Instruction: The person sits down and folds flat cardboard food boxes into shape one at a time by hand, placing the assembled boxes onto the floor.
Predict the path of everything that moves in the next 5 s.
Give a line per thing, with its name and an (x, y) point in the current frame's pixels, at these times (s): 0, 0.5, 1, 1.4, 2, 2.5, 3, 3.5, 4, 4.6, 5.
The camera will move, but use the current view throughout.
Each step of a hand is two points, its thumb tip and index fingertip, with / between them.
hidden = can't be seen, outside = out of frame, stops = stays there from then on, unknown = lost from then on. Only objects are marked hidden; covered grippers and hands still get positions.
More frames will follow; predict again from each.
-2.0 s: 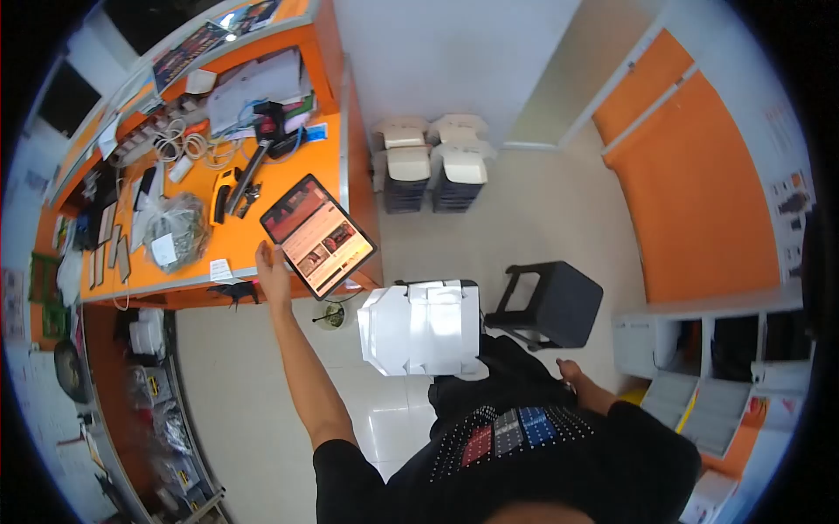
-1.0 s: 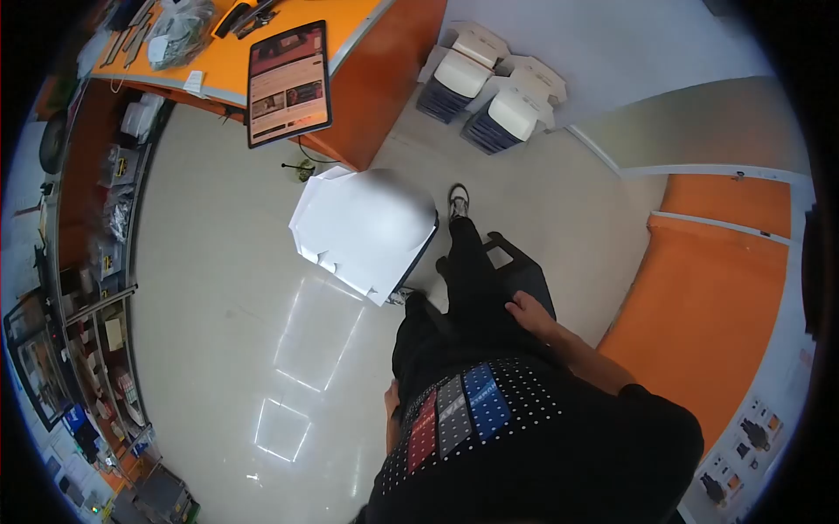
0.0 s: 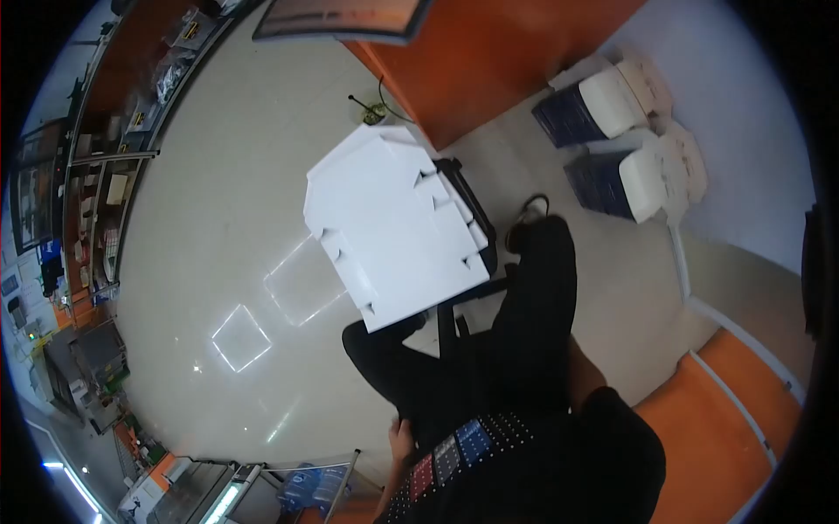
left hand: (408, 418)/(411, 415) (417, 362)/(396, 353) (395, 331)/(377, 316) (408, 341)/(402, 325) (375, 320)/(370, 314) (391, 295)/(354, 287) (387, 318)/(379, 319) (391, 317)/(362, 311) (390, 317)/(365, 307) (423, 307)/(402, 285) (426, 261)/(405, 244)
right hand: (547, 314)/(539, 323) (570, 291)/(559, 290) (469, 327)/(462, 302) (463, 311)/(448, 289) (456, 293)/(450, 283) (448, 272)/(456, 231) (477, 290)/(486, 280) (474, 280)/(484, 245) (473, 275)/(468, 237) (442, 292)/(444, 257) (450, 293)/(448, 259)

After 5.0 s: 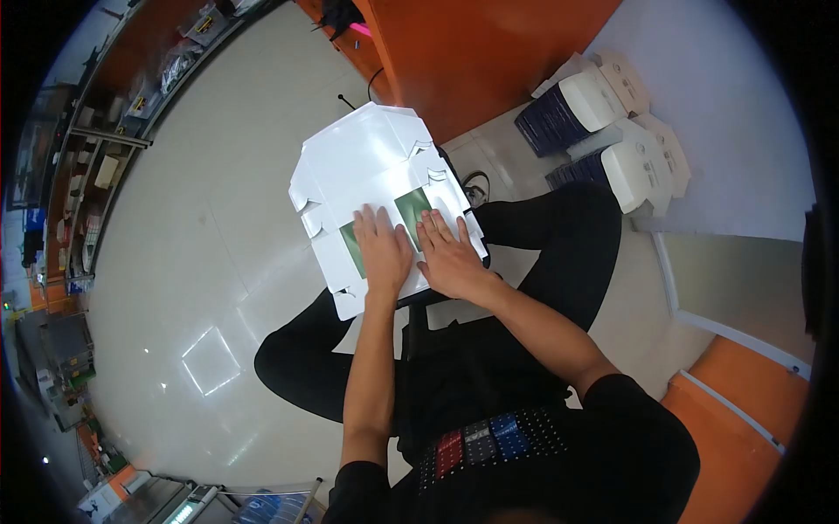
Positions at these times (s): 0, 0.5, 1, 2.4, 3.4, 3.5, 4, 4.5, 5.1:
white cardboard food box with red and green print: (376, 200) (379, 206) (368, 210) (337, 279) (347, 175) stops
left hand: (400, 228)/(378, 207) (427, 222)/(423, 215) (427, 248)/(418, 230) (366, 291)/(353, 258) (309, 383)/(296, 379) (364, 441)/(345, 438) (384, 370)/(373, 369) (293, 396)/(288, 389) outside
right hand: (424, 265)/(423, 226) (479, 279)/(489, 237) (454, 293)/(459, 260) (419, 305)/(390, 287) (548, 401)/(547, 399) (546, 394)/(543, 393) (551, 339)/(549, 343) (573, 344)/(577, 346) unknown

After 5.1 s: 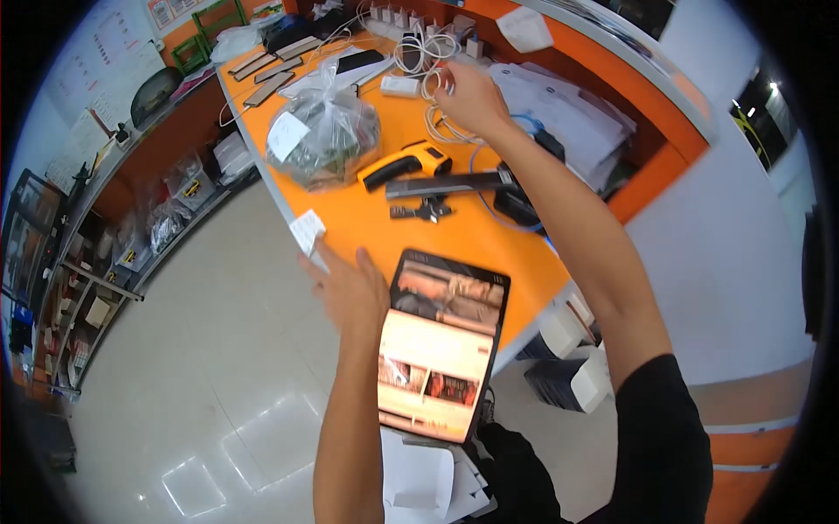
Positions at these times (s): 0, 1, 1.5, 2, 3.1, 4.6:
left hand: (362, 255)/(318, 242) (358, 248)/(319, 239) (357, 247)/(319, 239) (358, 248)/(318, 237) outside (463, 490)/(439, 482)
right hand: (444, 89)/(449, 78) (417, 50)/(404, 34) (410, 48)/(399, 40) (407, 44)/(389, 27) (484, 513)/(488, 499) (455, 487)/(450, 480)

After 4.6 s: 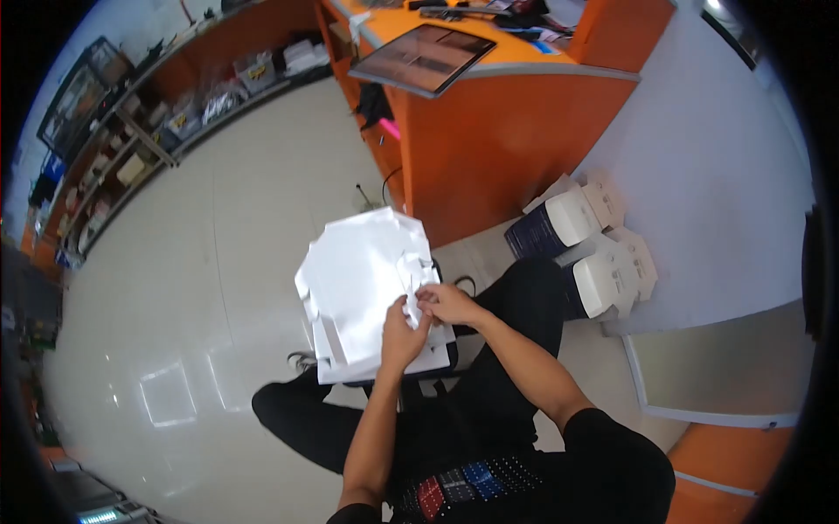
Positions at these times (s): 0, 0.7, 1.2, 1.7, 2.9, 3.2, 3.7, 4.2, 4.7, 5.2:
white cardboard food box with red and green print: (367, 295) (365, 302) (368, 299) (369, 295) (371, 309) (368, 310) (370, 305) (394, 302) (414, 302) (419, 310)
left hand: (428, 313)/(403, 297) (422, 318)/(419, 308) (425, 319)/(421, 304) (417, 309)/(420, 304) (412, 313)/(416, 306) (355, 378)/(318, 376) (358, 365)/(314, 359) (367, 359)/(366, 344) (383, 362)/(380, 342) (387, 354)/(384, 340)
right hand: (421, 305)/(417, 300) (421, 278)/(424, 262) (417, 270)/(420, 261) (420, 290)/(424, 288) (425, 312)/(429, 303) (417, 310)/(426, 298) (341, 334)/(349, 316) (376, 327)/(375, 322) (385, 337)/(387, 338) (392, 342)/(396, 344)

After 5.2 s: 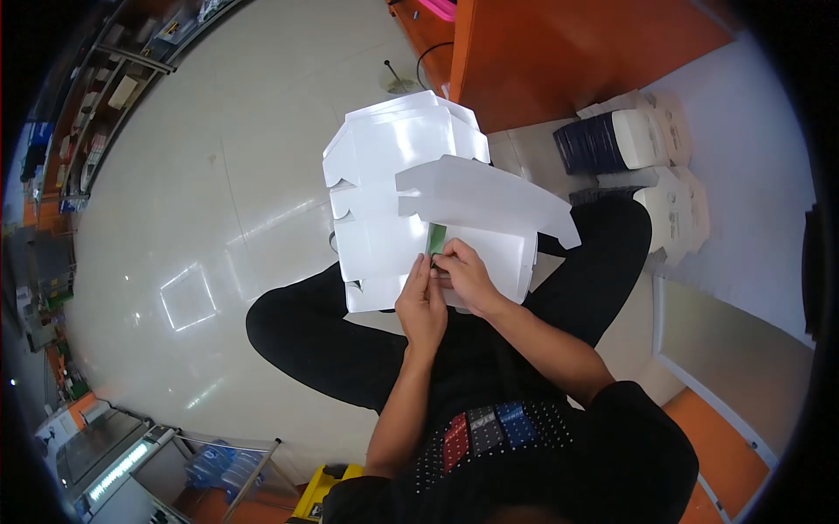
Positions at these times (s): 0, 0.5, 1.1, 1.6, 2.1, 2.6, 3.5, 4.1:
white cardboard food box with red and green print: (482, 229) (477, 234) (517, 236) (513, 255) (509, 259) (431, 219) (424, 224) (557, 148)
left hand: (430, 274)/(426, 255) (440, 273)/(420, 246) (469, 272)/(448, 241) (464, 278)/(453, 250) (459, 278)/(446, 251) (385, 263)/(380, 251) (381, 249)/(370, 235) (399, 247)/(396, 236)
right hand: (435, 256)/(439, 259) (455, 268)/(445, 256) (467, 240)/(465, 215) (495, 263)/(491, 245) (472, 282)/(467, 268) (500, 226)/(504, 207) (489, 209)/(484, 205) (594, 185)/(580, 175)

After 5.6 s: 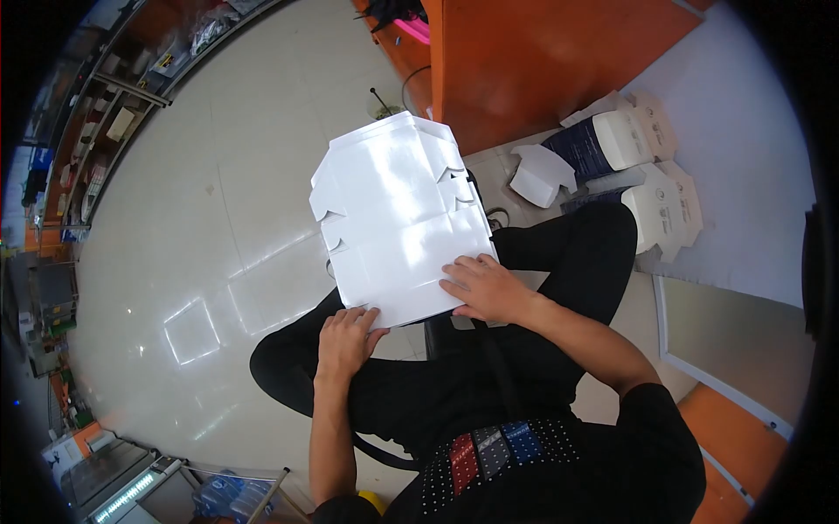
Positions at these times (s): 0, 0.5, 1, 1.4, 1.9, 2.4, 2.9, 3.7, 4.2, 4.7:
white cardboard food box with red and green print: (404, 220) (401, 216) (397, 207) (400, 214) (406, 236) (408, 239) (408, 238) (403, 223) (398, 214) (400, 214)
left hand: (385, 330)/(374, 311) (405, 317)/(403, 299) (398, 285)/(396, 280) (410, 308)/(402, 292) (378, 320)/(356, 314) (366, 318)/(356, 311) (359, 311)/(349, 294) (383, 302)/(359, 297) (401, 291)/(378, 260) (439, 286)/(392, 255)
right hand: (458, 312)/(446, 284) (450, 301)/(447, 287) (440, 279)/(443, 269) (461, 300)/(456, 297) (474, 321)/(464, 312) (487, 266)/(501, 239) (468, 260)/(477, 233) (475, 253)/(484, 238) (477, 246)/(472, 235) (451, 266)/(464, 228)

